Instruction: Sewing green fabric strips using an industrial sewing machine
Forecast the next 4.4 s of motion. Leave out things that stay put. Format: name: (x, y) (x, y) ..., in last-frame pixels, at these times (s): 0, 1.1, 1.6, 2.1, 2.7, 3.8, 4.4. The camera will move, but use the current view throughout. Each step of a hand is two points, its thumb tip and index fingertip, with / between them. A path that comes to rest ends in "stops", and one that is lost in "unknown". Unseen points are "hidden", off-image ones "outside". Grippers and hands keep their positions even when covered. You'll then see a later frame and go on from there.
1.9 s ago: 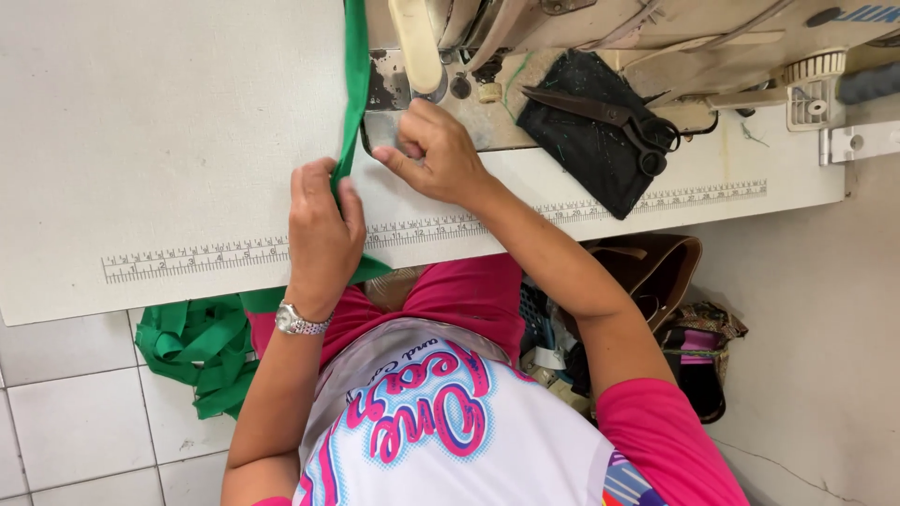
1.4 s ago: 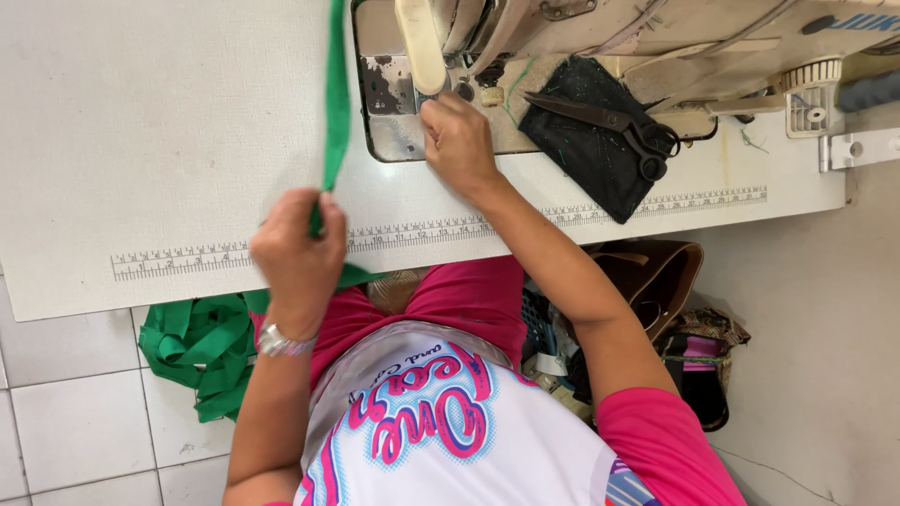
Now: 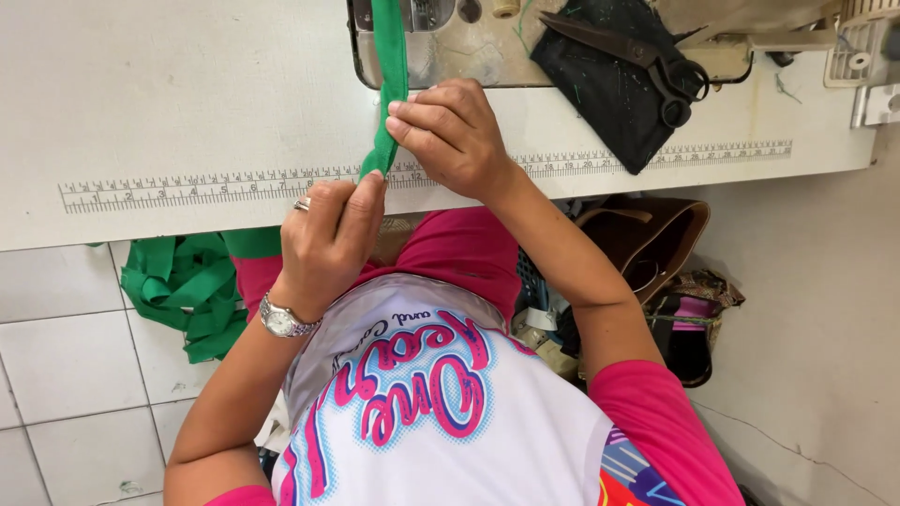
green fabric strip: (390, 112) (423, 99) (433, 91) (437, 97) (392, 117) (377, 126) (363, 131)
left hand: (371, 180)/(376, 171) (415, 48)/outside (421, 5)/outside (437, 37)/outside (402, 122)/(372, 39) (369, 156)/(368, 153) (357, 162)/(359, 159)
right hand: (391, 129)/(387, 125) (438, 99)/(433, 90) (439, 50)/(431, 38) (453, 13)/(463, 4) (468, 28)/(488, 34) (394, 152)/(402, 166) (373, 164)/(380, 174)

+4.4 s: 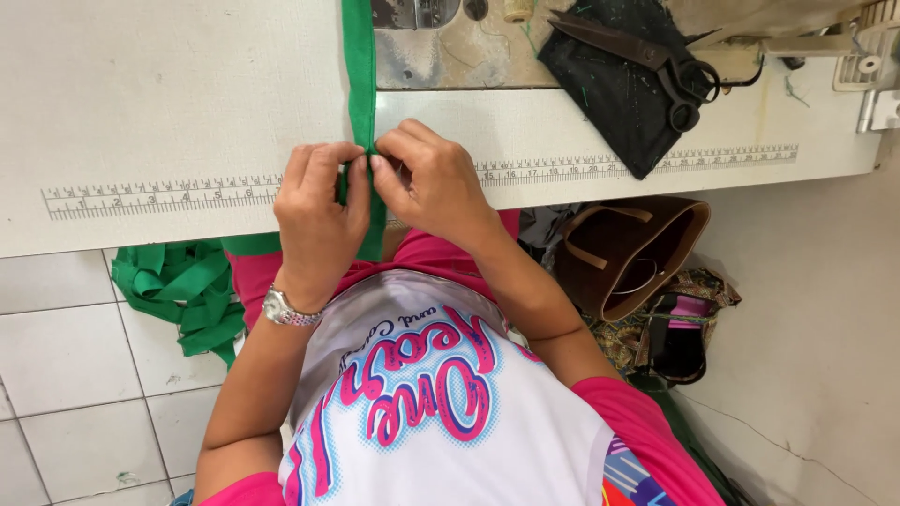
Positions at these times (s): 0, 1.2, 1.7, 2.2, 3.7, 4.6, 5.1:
green fabric strip: (363, 124) (328, 137) (331, 132) (328, 130) (430, 123) (449, 135) (448, 134)
black metal scissors: (655, 58) (655, 58) (655, 58) (655, 58) (554, 169) (483, 198) (576, 212)
left hand: (356, 156)/(359, 153) (321, 178)/(328, 194) (326, 186)/(325, 199) (318, 179)/(326, 197) (426, 178)/(428, 169) (446, 175)/(452, 170) (440, 178)/(444, 176)
right hand: (374, 159)/(381, 169) (348, 174)/(338, 165) (383, 126)/(382, 131) (370, 136)/(357, 146) (558, 165)/(561, 147) (478, 184)/(490, 193) (568, 192)/(570, 194)

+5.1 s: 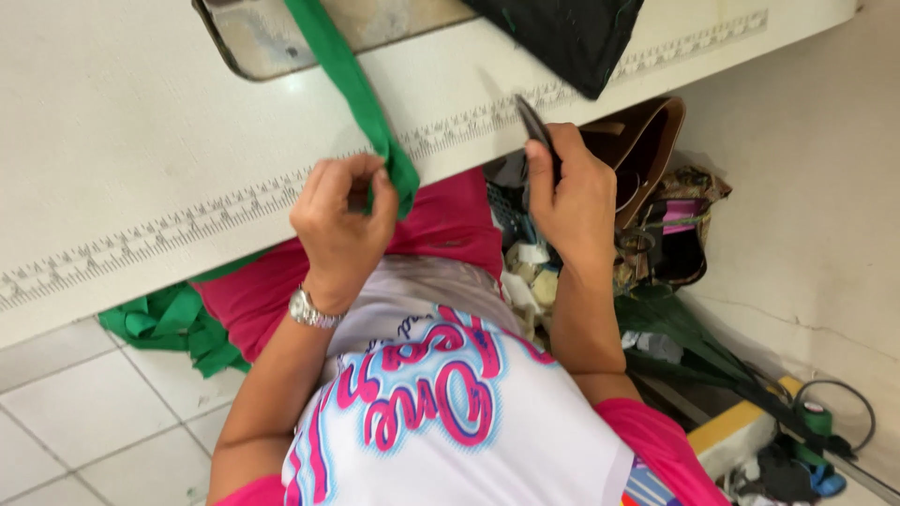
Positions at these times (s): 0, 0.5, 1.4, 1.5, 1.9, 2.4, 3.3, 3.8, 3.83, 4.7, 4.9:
green fabric strip: (368, 115) (380, 112) (377, 109) (377, 107) (400, 105) (395, 118) (376, 144) (280, 167) (270, 167) (228, 205) (225, 210)
black metal scissors: (548, 152) (453, 166) (453, 156) (444, 154) (457, 148) (451, 157) (456, 202) outside outside outside outside
left hand: (376, 167)/(379, 165) (394, 160)/(397, 158) (392, 167)/(396, 164) (394, 166)/(397, 164) (388, 166)/(391, 165) (416, 197)/(421, 196) (396, 222)/(378, 210) (284, 251)/(271, 240) (277, 252)/(262, 242) (247, 289)/(248, 272) (240, 295)/(243, 274)
right hand: (523, 143)/(528, 141) (432, 165)/(454, 166) (432, 158)/(455, 158) (425, 151)/(448, 150) (437, 145)/(456, 148) (429, 155)/(448, 156) (439, 206)/(454, 198) outside outside (251, 279)/(261, 274) (246, 283)/(243, 280)

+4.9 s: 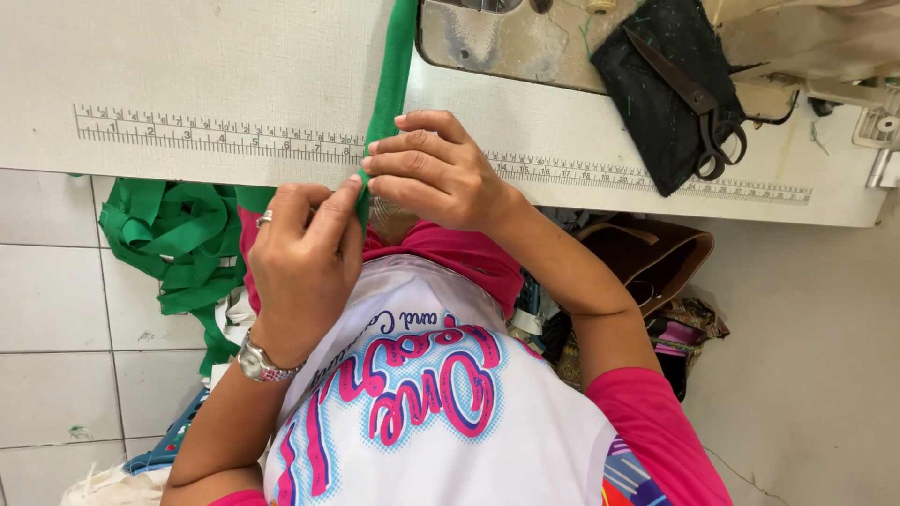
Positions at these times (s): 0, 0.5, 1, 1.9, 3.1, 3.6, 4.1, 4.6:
green fabric strip: (384, 119) (492, 101) (481, 77) (508, 70) (499, 48) (504, 88) (488, 127) (478, 141)
left hand: (344, 197)/(361, 179) (466, 76)/(458, 59) (471, 25)/outside outside (498, 64)/(496, 39) (522, 70)/(520, 47) (523, 78)/(527, 48) (516, 69)/(522, 35)
right hand: (373, 184)/(364, 183) (488, 201)/(473, 191) (492, 88)/(487, 83) outside (522, 47)/(517, 35) (528, 60)/(525, 72) outside/(583, 18) outside

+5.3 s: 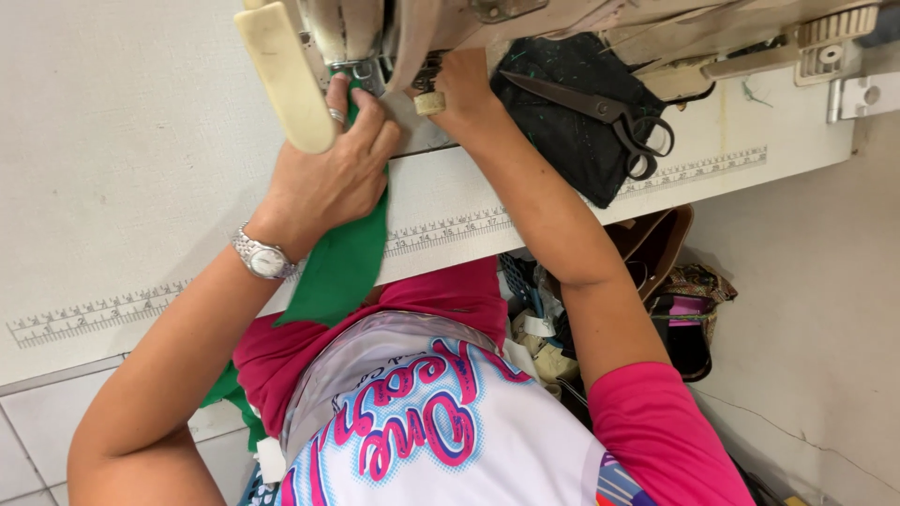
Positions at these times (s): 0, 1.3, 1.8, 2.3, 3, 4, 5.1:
green fabric strip: (363, 225) (387, 236) (376, 247) (356, 209) (362, 219) (365, 182) (346, 190)
black metal scissors: (607, 110) (484, 117) (543, 101) (605, 85) stops
left hand: (380, 144)/(381, 112) (390, 174)/(394, 147) (369, 180)/(368, 162) (345, 239)/(331, 234) (364, 247)/(345, 226) (381, 254)/(375, 211) (339, 127)/(348, 104)
right hand: (441, 41)/(435, 40) (402, 78)/(414, 66) unknown

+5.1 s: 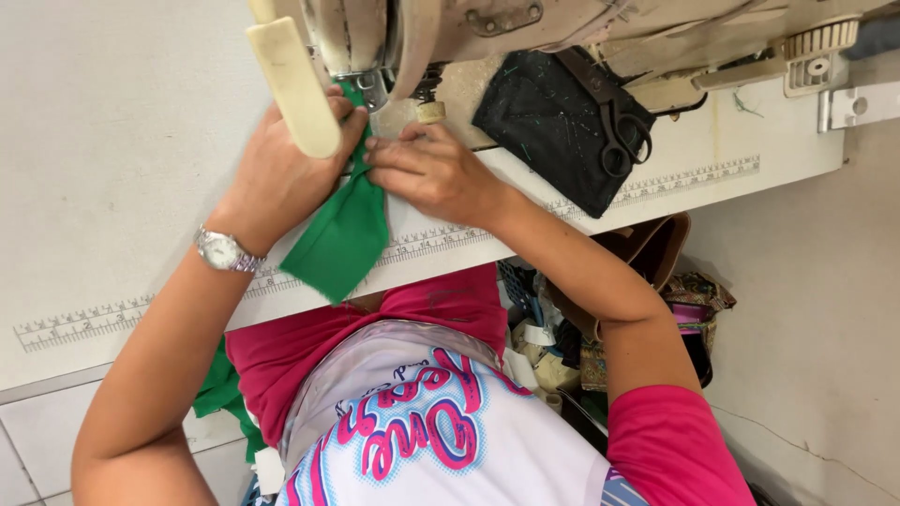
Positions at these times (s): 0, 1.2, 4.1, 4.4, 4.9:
green fabric strip: (356, 190) (363, 203) (474, 213) (332, 247) (322, 217)
left hand: (350, 130)/(359, 108) (372, 256)/(352, 235) outside (124, 444)/(91, 447) (327, 280)/(305, 264)
right hand: (377, 174)/(370, 176) (382, 242)/(370, 237) (498, 229)/(491, 225) (358, 301)/(341, 302) (333, 292)/(327, 284)

